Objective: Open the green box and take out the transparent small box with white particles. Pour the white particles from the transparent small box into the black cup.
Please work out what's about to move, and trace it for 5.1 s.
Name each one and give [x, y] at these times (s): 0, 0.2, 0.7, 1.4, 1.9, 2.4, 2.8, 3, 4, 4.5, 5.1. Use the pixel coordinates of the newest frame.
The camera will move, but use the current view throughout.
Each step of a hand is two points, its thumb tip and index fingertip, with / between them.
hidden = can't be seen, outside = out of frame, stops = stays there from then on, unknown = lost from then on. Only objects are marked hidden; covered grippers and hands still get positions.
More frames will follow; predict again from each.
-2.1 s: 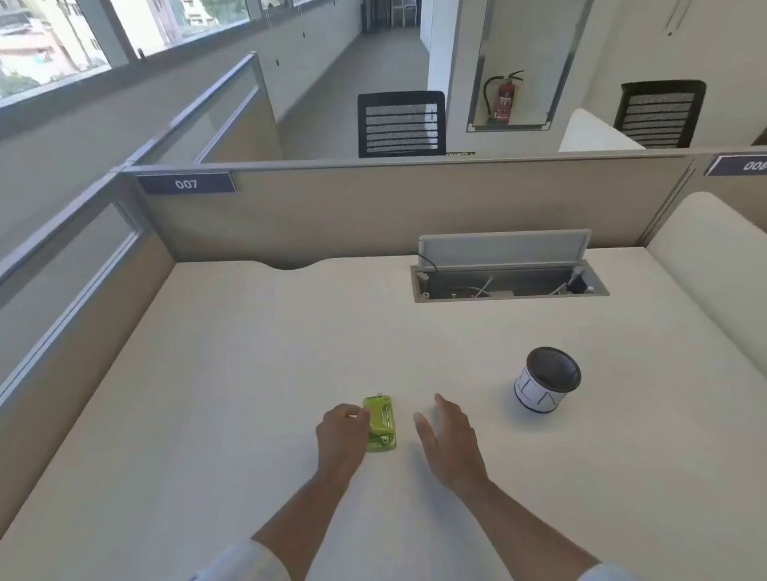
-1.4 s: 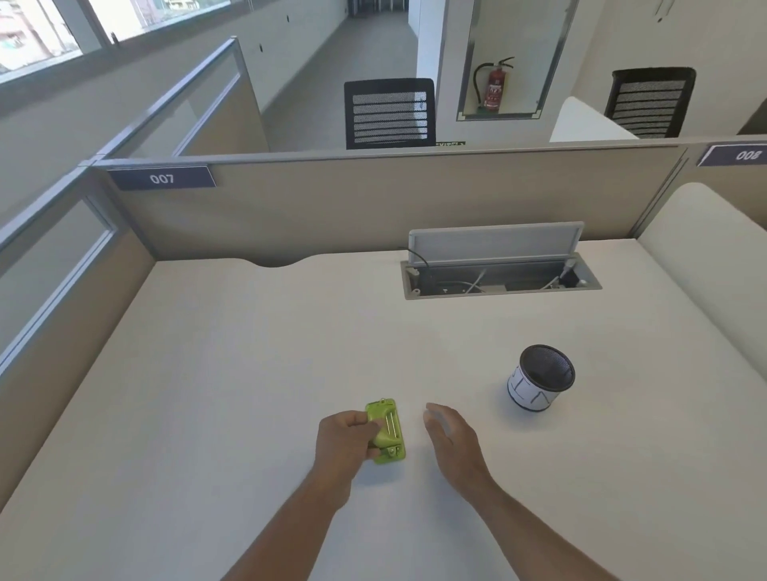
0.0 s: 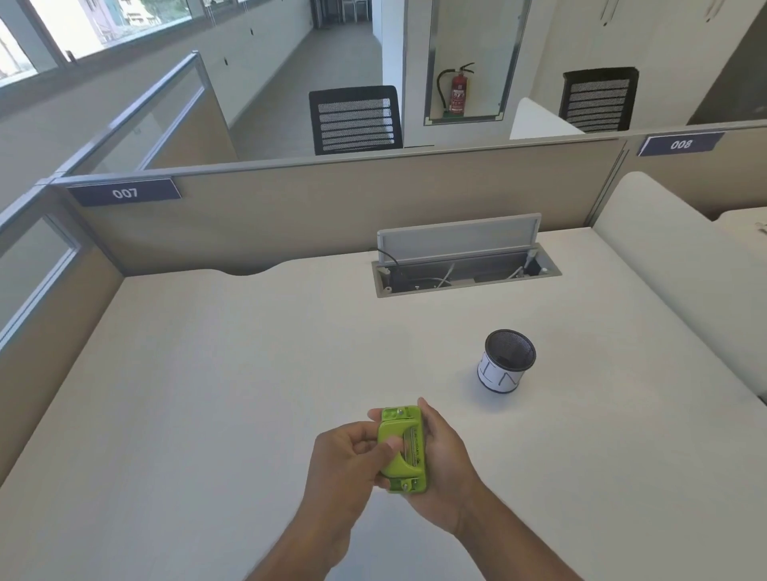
green plastic hole punch (green box): [403, 449] [405, 447] [380, 430] [328, 423] [335, 438] [335, 435] [331, 440] [331, 439] [328, 425] stops
small transparent plastic tray: hidden hidden [411, 447] [423, 436] [426, 437] [426, 435] [427, 435] [429, 434] [481, 406] [506, 334] [512, 330]
left hand: [396, 439]/[405, 441] [393, 438]/[404, 440] [365, 422]/[389, 413] [336, 411]/[328, 397] [345, 425]/[337, 416] [346, 426]/[341, 420] [334, 429]/[337, 429] [337, 422]/[327, 419] [464, 386]/[472, 398] [487, 322]/[491, 327] [497, 315]/[503, 320]
right hand: [415, 402]/[366, 424] [417, 400]/[369, 418] [417, 397]/[368, 411] [432, 393]/[388, 404] [436, 393]/[391, 405] [435, 391]/[392, 403] [437, 391]/[394, 400] [438, 387]/[396, 399] [506, 374]/[466, 383] [552, 348]/[535, 349] [541, 360]/[524, 350]

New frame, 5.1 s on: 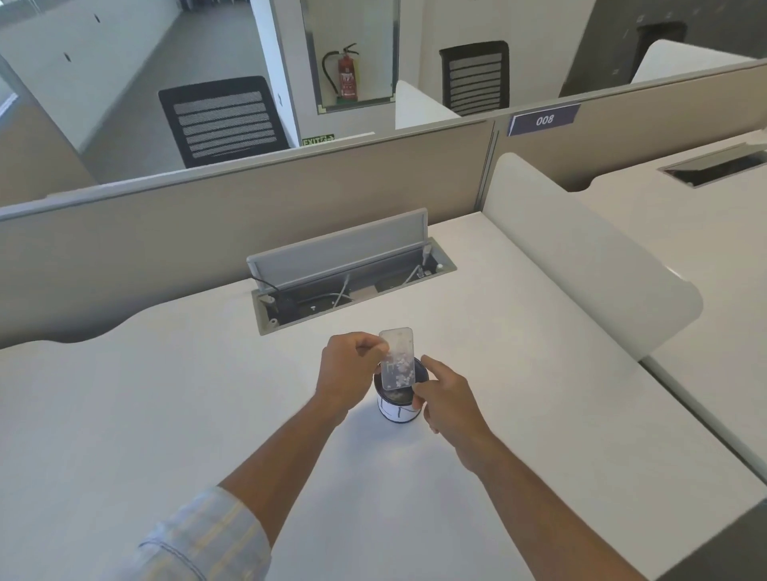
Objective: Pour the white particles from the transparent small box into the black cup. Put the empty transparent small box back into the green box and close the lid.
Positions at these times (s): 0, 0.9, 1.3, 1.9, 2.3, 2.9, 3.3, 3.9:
small transparent plastic tray: [397, 359] [401, 369] [402, 372] [402, 374] [402, 373] [391, 368] [364, 376] [315, 516]
left hand: [379, 346]/[386, 350] [378, 365]/[383, 362] [379, 372]/[388, 370] [376, 376]/[384, 372] [376, 378]/[383, 370] [366, 373]/[371, 368] [340, 382]/[341, 380] [287, 503]/[294, 509]
right hand: [427, 393]/[410, 384] [416, 404]/[416, 360] [402, 412]/[409, 367] [401, 414]/[404, 368] [399, 415]/[405, 369] [405, 414]/[429, 364] [412, 418]/[402, 415] [322, 454]/[276, 504]

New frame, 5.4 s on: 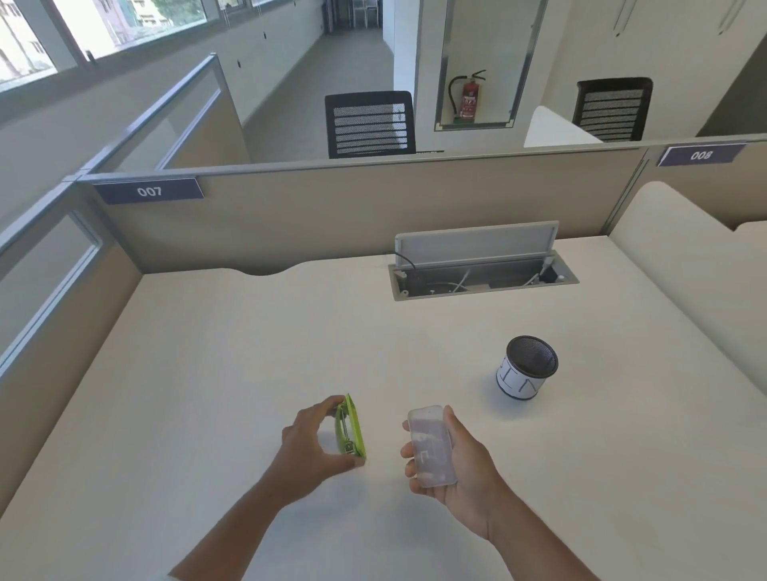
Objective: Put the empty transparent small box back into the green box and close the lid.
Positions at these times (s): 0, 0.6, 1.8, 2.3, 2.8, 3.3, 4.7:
green plastic hole punch (green box): [350, 429] [417, 435] [430, 437] [420, 450] [396, 433] [392, 430] [442, 416]
small transparent plastic tray: [431, 446] [436, 427] hidden hidden hidden hidden hidden
left hand: [363, 463]/[347, 400] [423, 463]/[412, 392] [419, 431]/[390, 388] [395, 436]/[416, 432] [375, 437]/[378, 423] [392, 440]/[386, 425] [377, 436]/[355, 396]
right hand: [440, 410]/[399, 434] [434, 401]/[396, 408] [445, 409]/[410, 416] [428, 425]/[401, 437] [428, 439]/[404, 453] [421, 442]/[411, 455] [434, 416]/[452, 423]

